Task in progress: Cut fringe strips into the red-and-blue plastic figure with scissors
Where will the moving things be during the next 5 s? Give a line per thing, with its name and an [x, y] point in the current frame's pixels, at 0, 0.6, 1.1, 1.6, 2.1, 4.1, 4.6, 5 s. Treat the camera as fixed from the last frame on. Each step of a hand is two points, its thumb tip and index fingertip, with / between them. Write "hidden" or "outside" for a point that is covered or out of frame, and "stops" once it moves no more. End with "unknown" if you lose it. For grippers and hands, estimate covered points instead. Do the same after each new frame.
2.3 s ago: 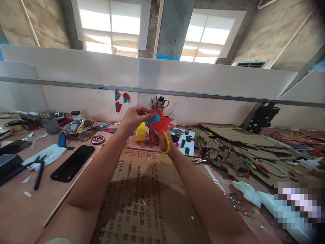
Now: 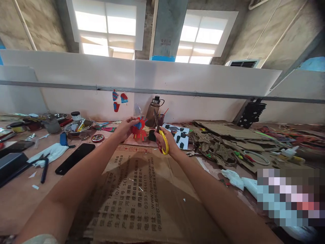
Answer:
red-and-blue plastic figure: hidden [146, 151] [146, 151] [149, 158] [149, 159] [151, 156] [152, 155] [152, 152]
scissors with yellow and red handles: [159, 132] [168, 138] [167, 139] [161, 144] [158, 149] [160, 145] [160, 144] [164, 140]
yellow tape roll: [142, 123] [142, 123] [142, 123] [142, 123] [142, 123] [45, 131] [44, 135] [51, 138]
right hand: [152, 133]/[156, 133] [159, 141]/[163, 136] [158, 139]/[161, 138] [152, 145]/[155, 144] [151, 151]/[153, 145] [155, 150]/[157, 144] [155, 150]/[157, 144] [157, 147]/[159, 141]

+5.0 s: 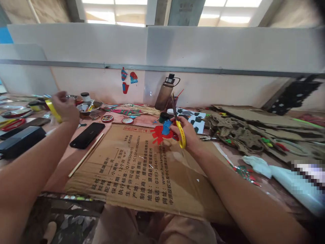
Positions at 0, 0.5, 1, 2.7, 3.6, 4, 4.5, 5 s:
red-and-blue plastic figure: [163, 131] [171, 115] [166, 99] [159, 96] [159, 96] [158, 96] [159, 93] [159, 92]
scissors with yellow and red handles: [177, 120] [197, 113] [198, 111] [179, 118] [179, 117] [179, 117] [178, 117] hidden
left hand: [77, 99]/[73, 97] [182, 123]/[177, 124] [174, 102]/[173, 103] [169, 96]/[167, 99] stops
right hand: [169, 126]/[171, 121] [184, 114]/[189, 111] [186, 110]/[189, 108] [171, 116]/[173, 122] [173, 116]/[172, 123] stops

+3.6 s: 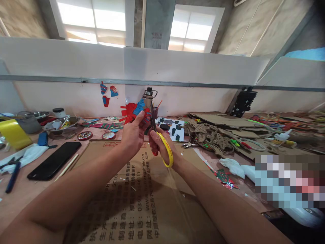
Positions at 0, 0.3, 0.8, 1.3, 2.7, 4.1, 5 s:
red-and-blue plastic figure: [135, 111] [134, 111] [134, 108] [134, 107] [138, 107] [157, 117] [157, 117]
scissors with yellow and red handles: [156, 131] [156, 131] [155, 130] hidden [156, 128] [169, 124] [168, 124]
left hand: [144, 109]/[142, 112] [144, 110]/[142, 112] [145, 108]/[141, 111] [144, 109]/[141, 111] [136, 106]/[135, 109] [160, 125]/[156, 128] [160, 124]/[156, 126]

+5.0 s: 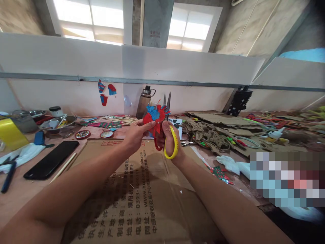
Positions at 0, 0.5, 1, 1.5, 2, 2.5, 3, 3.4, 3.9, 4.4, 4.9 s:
red-and-blue plastic figure: [155, 115] [154, 113] [143, 108] [132, 112] [132, 112] [133, 113] [132, 113] [133, 113] [135, 115] [134, 114] [132, 110]
scissors with yellow and red handles: [166, 122] [166, 121] [160, 125] [153, 129] stops
left hand: [157, 122]/[154, 124] [155, 119]/[150, 121] [139, 106]/[139, 111] [145, 112]/[142, 115] [144, 112]/[142, 114] [144, 112]/[143, 116] [143, 111]/[142, 114] [145, 112]/[143, 116] [145, 113]/[143, 118] [145, 113]/[143, 116] [144, 111]/[141, 114]
right hand: [163, 119]/[163, 128] [162, 118]/[162, 128] [156, 122]/[155, 131] [148, 128]/[149, 137] [149, 129]/[147, 136] [150, 128]/[149, 136] [149, 129]/[149, 137] [151, 127]/[150, 137] [151, 128]/[149, 136] stops

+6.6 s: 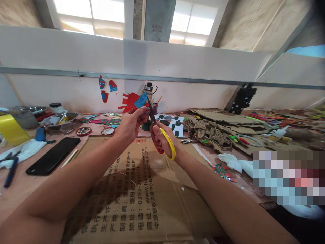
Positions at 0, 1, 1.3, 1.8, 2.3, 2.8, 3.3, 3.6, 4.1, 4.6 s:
red-and-blue plastic figure: [135, 102] [158, 115] [157, 114] [157, 121] [160, 123] [160, 122] [158, 120] [153, 118] [148, 125] [153, 116]
scissors with yellow and red handles: [155, 124] [168, 120] [167, 119] [164, 122] [163, 123] [163, 123] [165, 122] [166, 119] [171, 117] [180, 116]
left hand: [148, 106]/[144, 108] [157, 120]/[154, 118] [156, 120]/[152, 121] [156, 115]/[149, 120] [158, 117]/[151, 121] [157, 117]/[151, 121] [157, 119]/[149, 121] [153, 116]/[148, 116] [151, 122]/[148, 120] [140, 107]/[152, 114]
right hand: [151, 125]/[154, 132] [158, 124]/[163, 126] [158, 125]/[164, 126] [155, 127]/[158, 126] [156, 125]/[160, 130] [155, 125]/[160, 127] [154, 125]/[158, 125] [157, 121]/[162, 123] [162, 118]/[164, 118] [164, 117]/[174, 115]

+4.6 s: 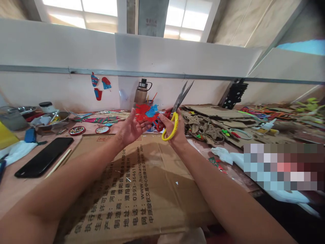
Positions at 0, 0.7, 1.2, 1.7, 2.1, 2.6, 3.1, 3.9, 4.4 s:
red-and-blue plastic figure: [146, 113] [136, 109] [128, 100] [129, 101] [129, 103] [130, 104] [128, 100] [130, 97] [130, 97]
scissors with yellow and red handles: [174, 112] [165, 114] [149, 120] stops
left hand: [133, 104]/[146, 111] [144, 112]/[144, 113] [137, 102]/[137, 104] [140, 104]/[138, 107] stops
right hand: [158, 113]/[167, 112] [154, 113]/[159, 116] [143, 122]/[147, 128] [144, 121]/[147, 128] [145, 120]/[148, 126] [146, 120]/[148, 127] [145, 120]/[149, 128] [144, 123]/[148, 130] [144, 122]/[147, 129]

